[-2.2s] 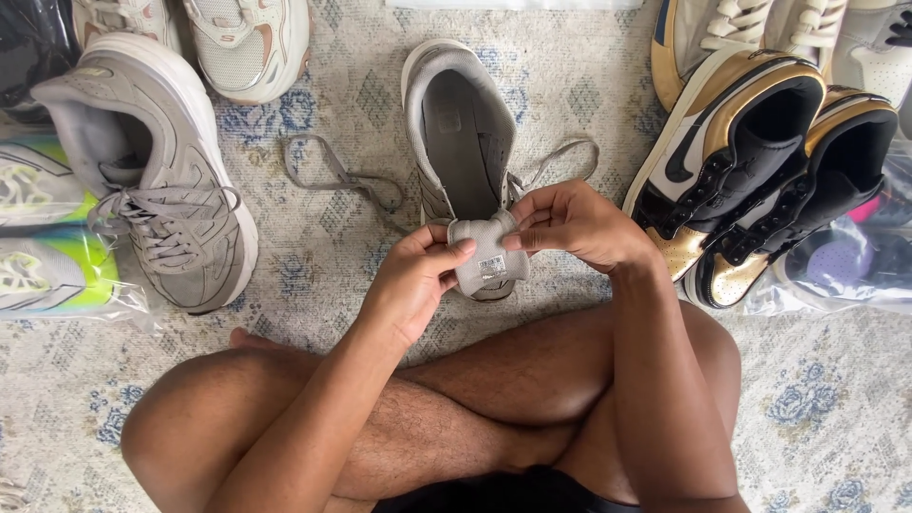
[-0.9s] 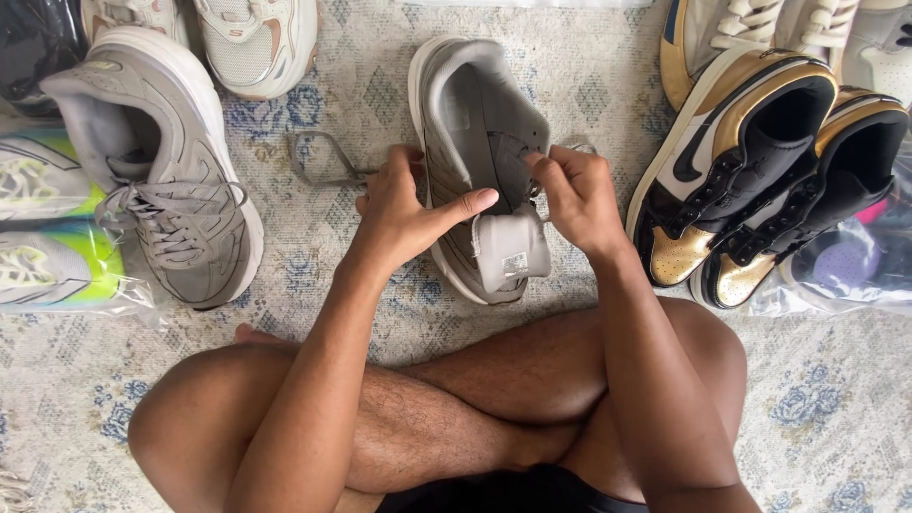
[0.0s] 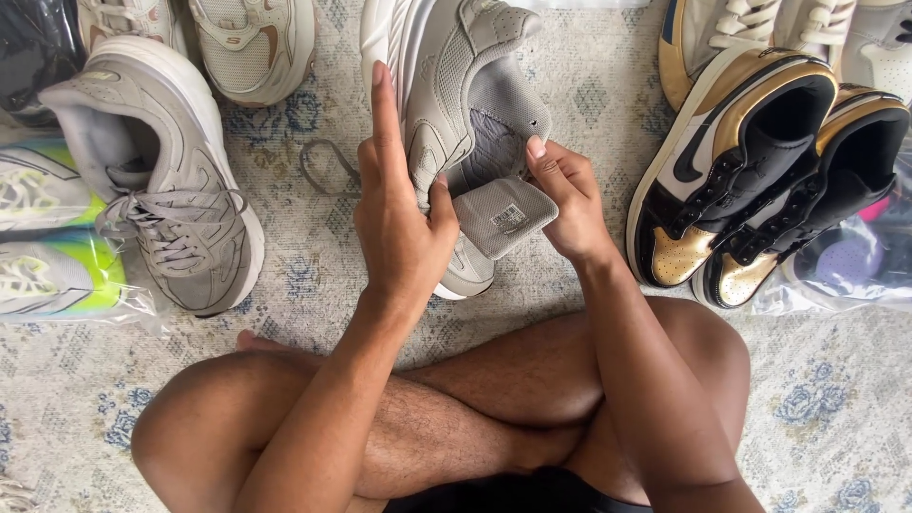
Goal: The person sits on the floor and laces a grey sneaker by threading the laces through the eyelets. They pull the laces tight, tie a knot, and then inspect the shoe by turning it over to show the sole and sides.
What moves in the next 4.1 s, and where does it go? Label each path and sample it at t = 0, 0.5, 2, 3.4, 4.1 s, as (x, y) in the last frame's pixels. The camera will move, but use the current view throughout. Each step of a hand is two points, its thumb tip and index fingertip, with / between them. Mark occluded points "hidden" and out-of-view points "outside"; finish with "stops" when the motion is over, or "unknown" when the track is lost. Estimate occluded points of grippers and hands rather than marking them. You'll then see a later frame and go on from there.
grey sneaker: (453, 140) (457, 137) (419, 113) (512, 137) (517, 138)
left hand: (427, 186)/(380, 86) (423, 185)/(388, 91) (389, 206)/(341, 76) (524, 282)/(506, 133) (500, 195)/(497, 196)
right hand: (537, 146)/(529, 184) (499, 221)/(486, 156) (482, 217)/(494, 127) (555, 201)/(574, 78) (555, 187)/(566, 86)

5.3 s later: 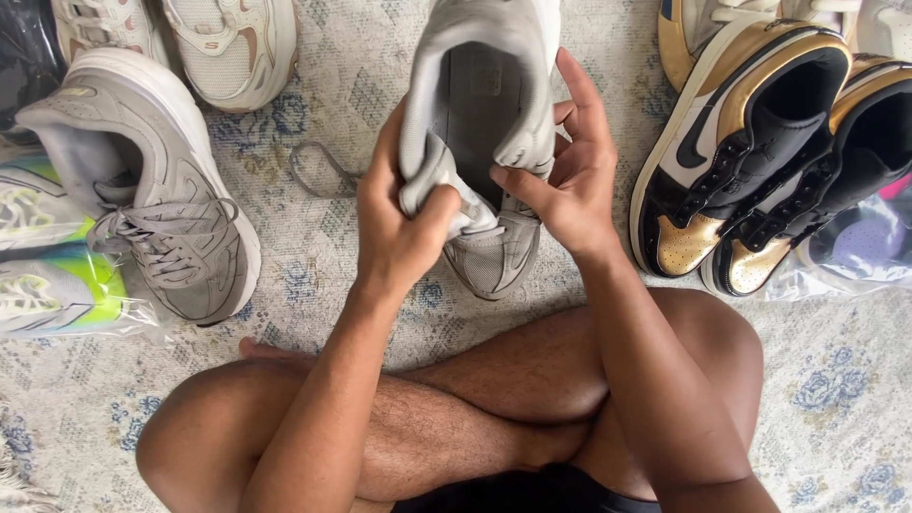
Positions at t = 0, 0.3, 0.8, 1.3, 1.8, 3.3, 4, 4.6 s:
grey sneaker: (484, 143) (482, 141) (490, 142) (508, 122) (553, 132) (510, 134) (468, 153) (470, 153)
left hand: (446, 201)/(421, 96) (436, 188)/(426, 105) (441, 191)/(431, 104) (474, 192)/(441, 107) (554, 211)/(520, 163) (478, 159)/(474, 135) (442, 201)/(442, 186) (448, 171)/(445, 156)
right hand: (505, 177)/(562, 56) (475, 191)/(558, 64) (493, 163)/(570, 64) (574, 202)/(548, 83) (601, 179)/(619, 194) (502, 143)/(606, 54) (456, 195)/(537, 69) (461, 209)/(535, 73)

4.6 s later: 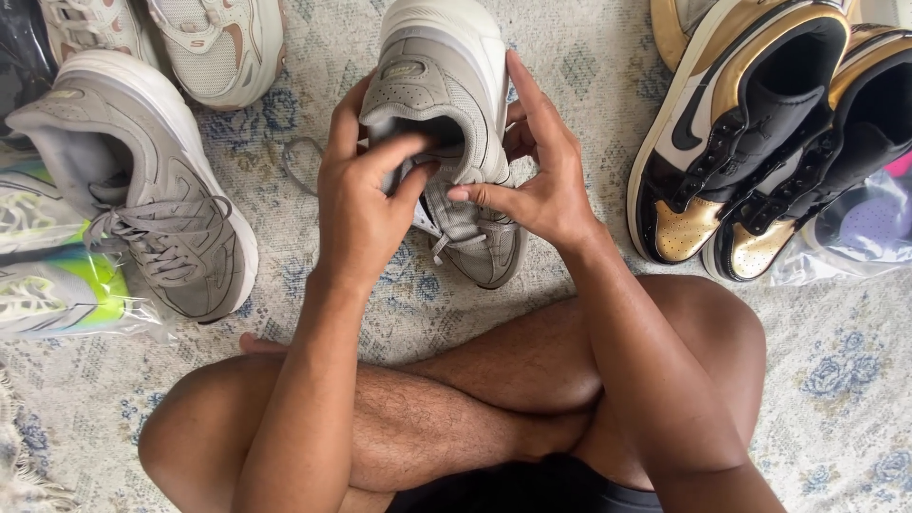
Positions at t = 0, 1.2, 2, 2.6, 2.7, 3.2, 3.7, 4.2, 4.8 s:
grey sneaker: (453, 145) (494, 122) (497, 124) (484, 124) (478, 123) (468, 156) (478, 172) (477, 133) (469, 183)
left hand: (433, 165)/(428, 150) (430, 154)/(427, 121) (438, 159)/(439, 138) (362, 117)/(410, 131) (396, 124)/(404, 124) (400, 150)/(405, 160) (491, 211)/(450, 140) (443, 152)/(415, 114) (431, 161)/(400, 69)
right hand: (448, 202)/(513, 60) (492, 131)/(601, 41) (495, 131)/(607, 45) (483, 138)/(592, 41) (477, 142)/(582, 43) (472, 168)/(530, 49) (508, 139)/(533, 47) (488, 143)/(527, 60) (523, 121)/(489, 63)

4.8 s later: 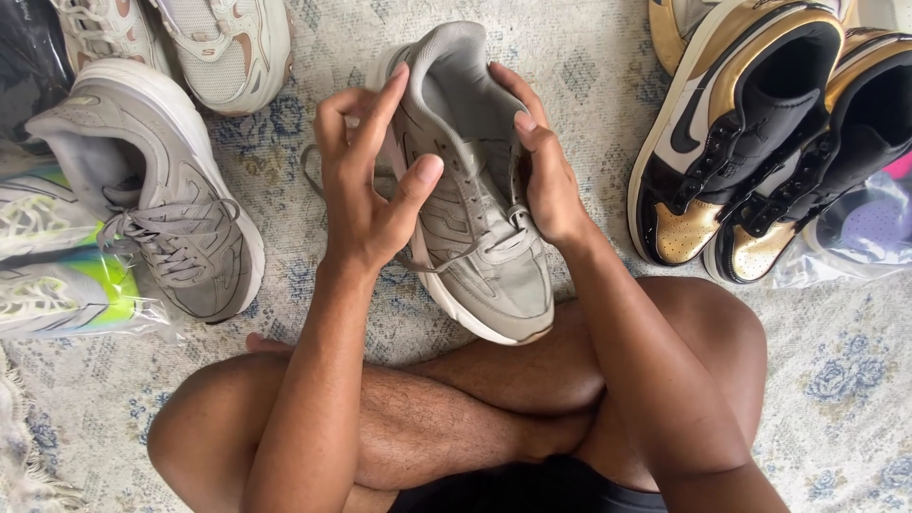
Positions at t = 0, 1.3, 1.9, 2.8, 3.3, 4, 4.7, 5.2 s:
grey sneaker: (470, 185) (450, 177) (446, 180) (454, 179) (459, 179) (456, 182) (461, 201) (527, 205)
left hand: (433, 163)/(404, 75) (437, 180)/(435, 164) (439, 166)/(435, 161) (441, 193)/(431, 172) (431, 205)/(430, 178) (433, 198)/(434, 159) (442, 191)/(431, 176) (455, 191)/(448, 176)
right hand: (523, 125)/(490, 70) (482, 185)/(466, 111) (480, 162)/(460, 100) (477, 162)/(481, 153) (494, 150)/(488, 155) (485, 144)/(474, 142) (517, 144)/(507, 102) (607, 153)/(574, 134)

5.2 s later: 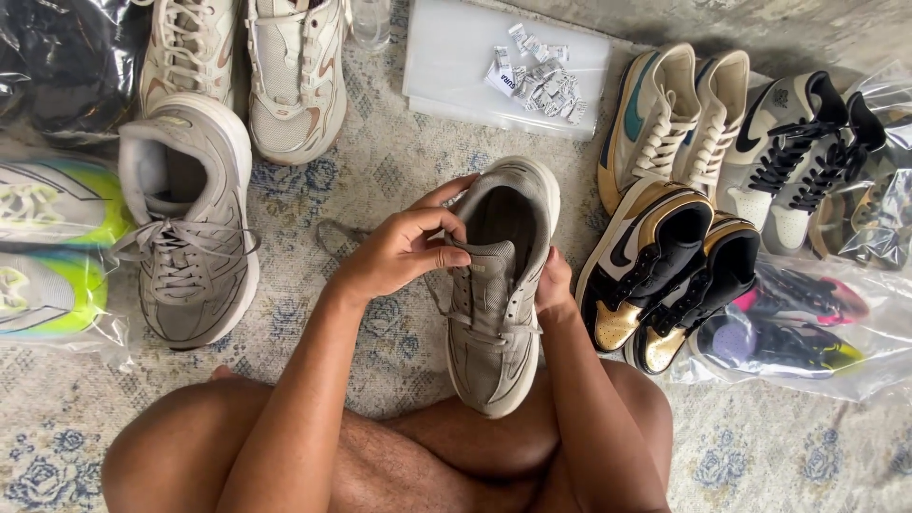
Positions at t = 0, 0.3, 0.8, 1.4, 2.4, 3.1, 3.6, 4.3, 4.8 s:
grey sneaker: (499, 282) (502, 265) (495, 258) (486, 256) (521, 220) (531, 230) (531, 183) (447, 192) (462, 192)
left hand: (472, 255)/(466, 244) (463, 217)/(438, 159) (485, 228)/(463, 186) (476, 214)/(452, 174) (400, 230)/(427, 178) (405, 204)/(363, 197) (453, 237)/(429, 180) (387, 172)/(339, 114) (452, 252)/(360, 119)
right hand: (552, 255)/(528, 237) (533, 236)/(520, 216) (495, 230)/(511, 204) (547, 221)/(558, 171) (573, 231)/(608, 175) (605, 232)/(615, 174) (616, 206)/(629, 176) (569, 183)/(538, 200) (574, 186)/(549, 217)

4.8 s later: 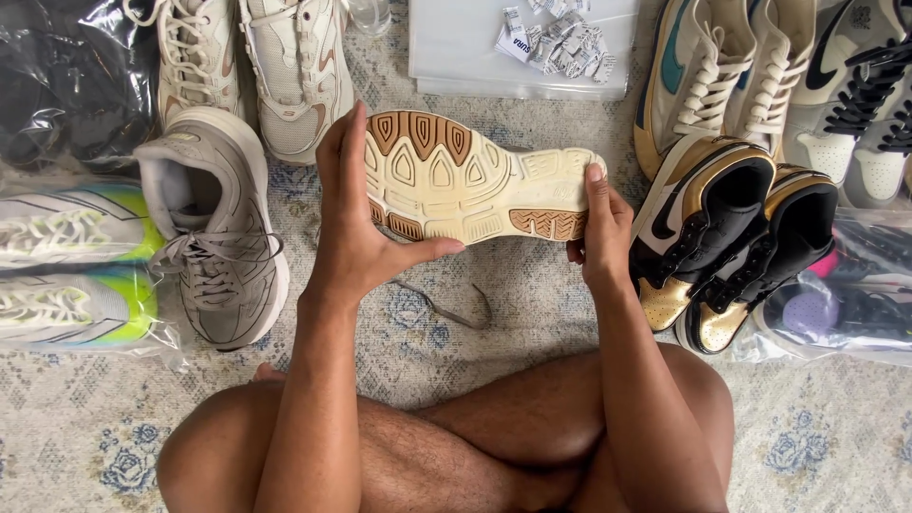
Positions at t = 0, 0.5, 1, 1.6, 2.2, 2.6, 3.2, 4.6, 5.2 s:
grey sneaker: (477, 182) (475, 182) (453, 186) (458, 161) (484, 167) (547, 195) (555, 161) (545, 168) (503, 188)
left hand: (468, 247)/(364, 112) (392, 168)/(359, 109) (334, 149)/(320, 112) (394, 171)/(328, 104) (400, 169)/(361, 120) (487, 242)/(477, 190) (529, 263)/(480, 168) (449, 247)/(439, 226) (485, 225)/(452, 144)
right hand: (599, 169)/(573, 204) (588, 173)/(570, 198) (540, 199)/(561, 196) (547, 207)/(578, 165) (579, 204)/(627, 142) (675, 189)/(642, 146) (562, 213)/(579, 164) (555, 203)/(579, 161) (521, 231)/(522, 200)

